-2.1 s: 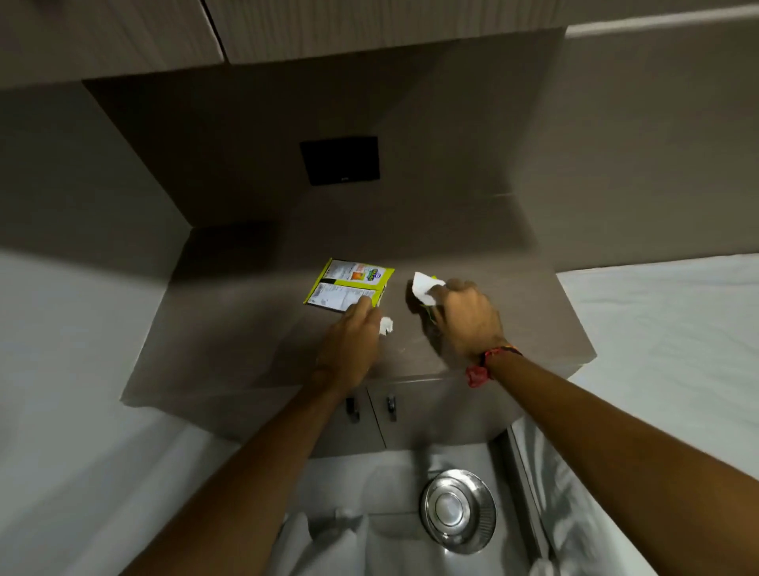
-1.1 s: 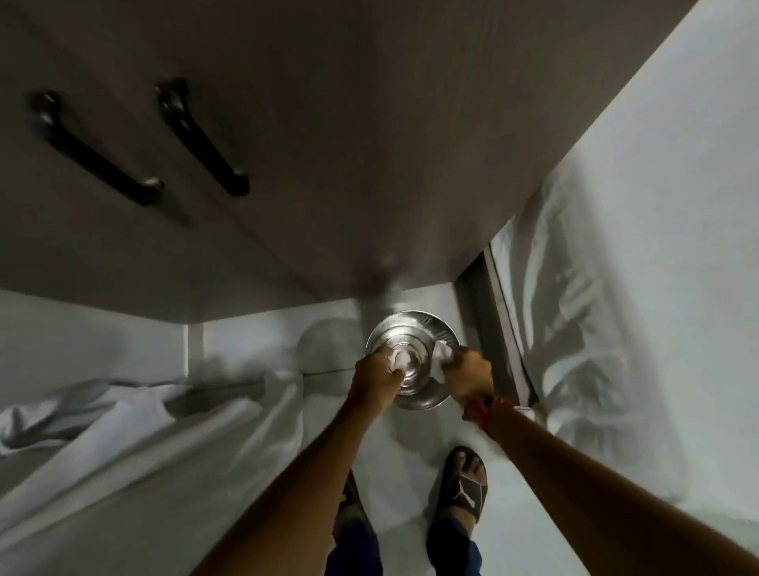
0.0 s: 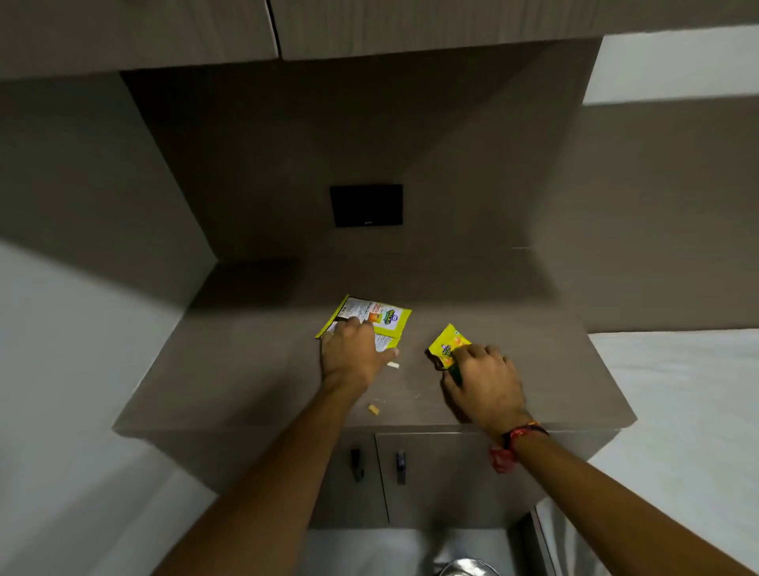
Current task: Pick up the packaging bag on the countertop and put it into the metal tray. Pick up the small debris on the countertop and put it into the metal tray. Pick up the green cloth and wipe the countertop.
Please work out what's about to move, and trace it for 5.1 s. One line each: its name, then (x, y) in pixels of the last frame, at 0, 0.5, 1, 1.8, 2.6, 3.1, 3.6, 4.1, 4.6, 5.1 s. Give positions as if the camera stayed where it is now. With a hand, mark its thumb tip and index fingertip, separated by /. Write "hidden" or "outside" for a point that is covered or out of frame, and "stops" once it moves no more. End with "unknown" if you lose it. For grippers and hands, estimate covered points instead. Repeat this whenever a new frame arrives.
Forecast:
white packet with lime-yellow edges: (368, 323) (447, 295) (507, 564) outside stops
green and yellow snack packet: (451, 352) (486, 364) outside outside stops
small white stub: (393, 365) (393, 365) (393, 365) (393, 365) (390, 365) (428, 420) hidden hidden hidden hidden
left hand: (397, 348)/(369, 333) (435, 323)/(431, 329) outside (446, 560)/(450, 564) (363, 413)/(377, 398) (422, 431)/(415, 432) outside outside outside outside
right hand: (447, 371)/(460, 357) (489, 364)/(486, 374) outside outside/(490, 557) (394, 373)/(396, 360) (438, 426)/(442, 427) outside outside outside outside

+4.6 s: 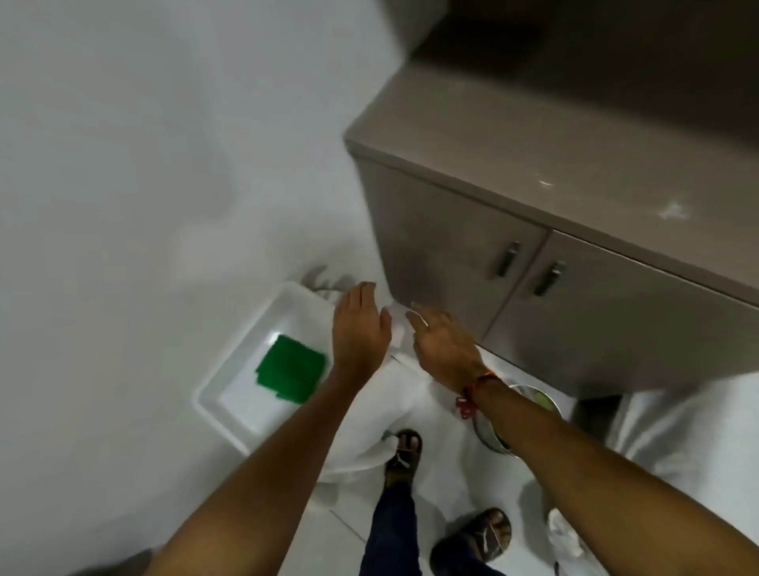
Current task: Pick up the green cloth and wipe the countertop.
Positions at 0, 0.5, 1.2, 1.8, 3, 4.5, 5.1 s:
green cloth: (291, 368) (285, 351) (495, 385) (477, 392) (539, 179) (586, 334) (468, 358)
round metal bin: (518, 419) (518, 419) (518, 419) (530, 425) (564, 357) (603, 357) (541, 394)
left hand: (385, 306)/(374, 287) (291, 373)/(271, 354) (489, 389)/(494, 370) (481, 408)/(481, 389) (573, 193)/(574, 157) (579, 355)/(631, 331) (479, 364)/(473, 350)
right hand: (425, 344)/(415, 319) (397, 358)/(388, 335) (519, 461)/(535, 437) (523, 468)/(525, 467) (582, 402)/(578, 396) (617, 411)/(618, 413) (532, 425)/(537, 440)

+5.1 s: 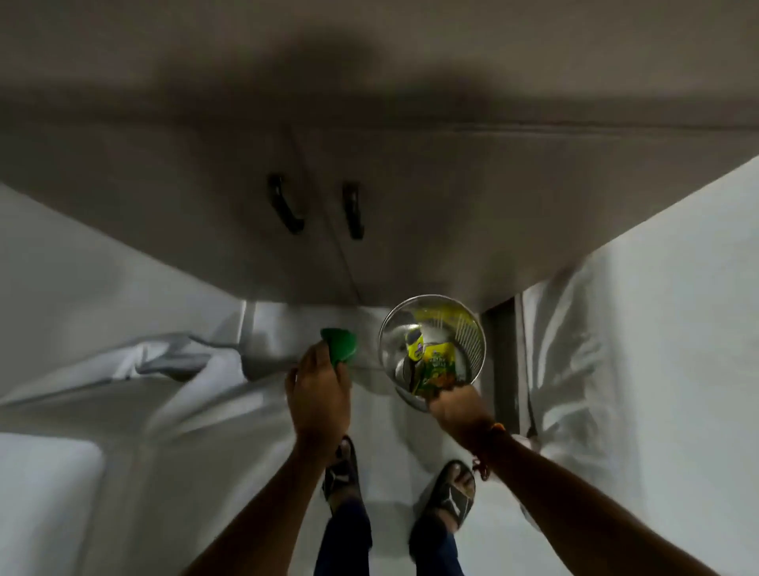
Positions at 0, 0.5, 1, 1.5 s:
green cloth: (338, 346) (338, 378) (188, 351) outside
round metal bin: (432, 350) (430, 357) (392, 396) (392, 396)
left hand: (337, 362)/(326, 345) (337, 395)/(327, 380) (185, 415)/(193, 350) outside
right hand: (435, 395)/(447, 411) (425, 391)/(428, 396) (204, 338)/(211, 333) outside

